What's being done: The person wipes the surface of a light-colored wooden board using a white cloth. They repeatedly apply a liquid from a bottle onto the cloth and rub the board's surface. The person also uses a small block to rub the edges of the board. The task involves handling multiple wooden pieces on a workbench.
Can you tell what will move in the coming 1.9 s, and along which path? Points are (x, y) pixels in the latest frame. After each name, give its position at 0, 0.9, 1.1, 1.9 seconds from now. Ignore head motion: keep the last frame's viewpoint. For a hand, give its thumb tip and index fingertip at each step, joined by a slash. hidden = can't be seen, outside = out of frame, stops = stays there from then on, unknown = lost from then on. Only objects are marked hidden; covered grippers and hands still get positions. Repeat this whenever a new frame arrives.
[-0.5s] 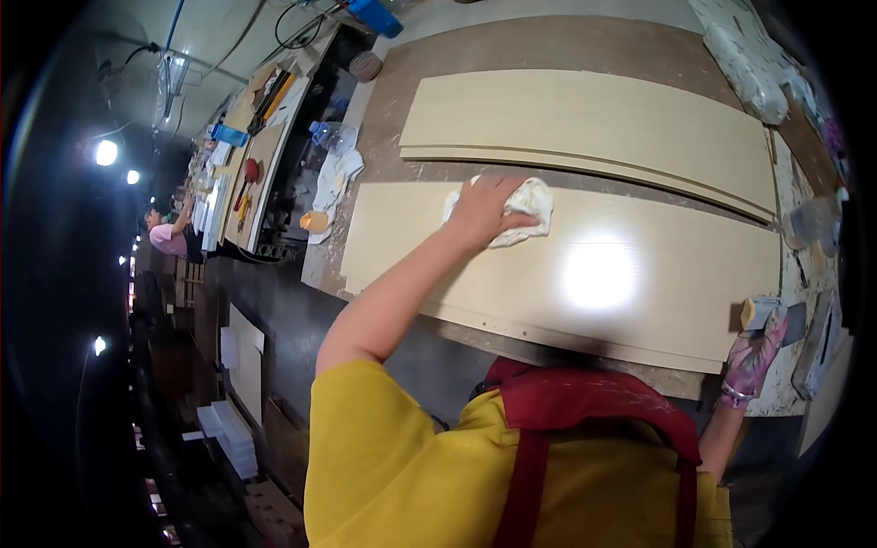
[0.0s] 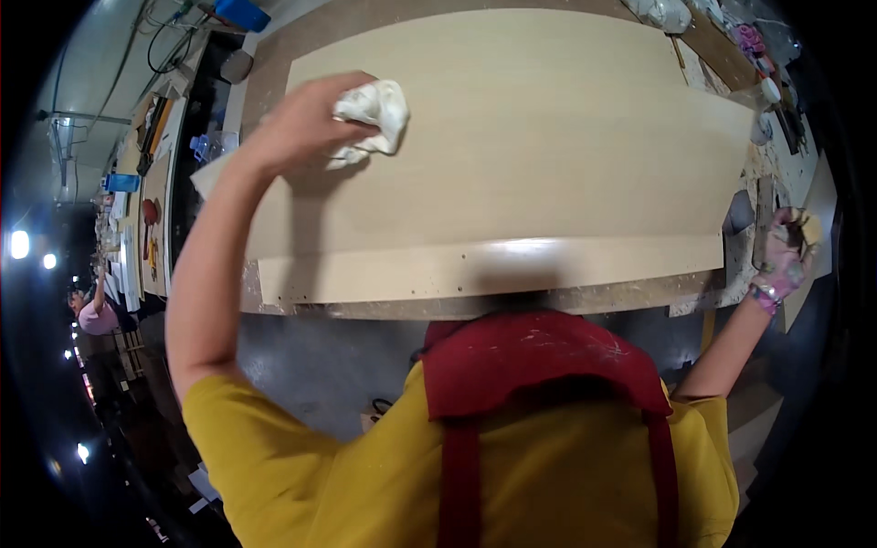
white cloth: (370, 119) (439, 320) (583, 250) (590, 228)
light wooden board with drilled holes: (507, 144) (520, 221) (537, 214) (537, 214)
small yellow and grey sanding block: (804, 230) (755, 208) (747, 190) (715, 126)
left hand: (367, 136)/(376, 99) (443, 324)/(445, 289) (572, 260)/(601, 224) (585, 235)/(602, 196)
right hand: (806, 240)/(802, 213) (769, 220)/(759, 200) (763, 192)/(759, 183) (712, 132)/(717, 121)

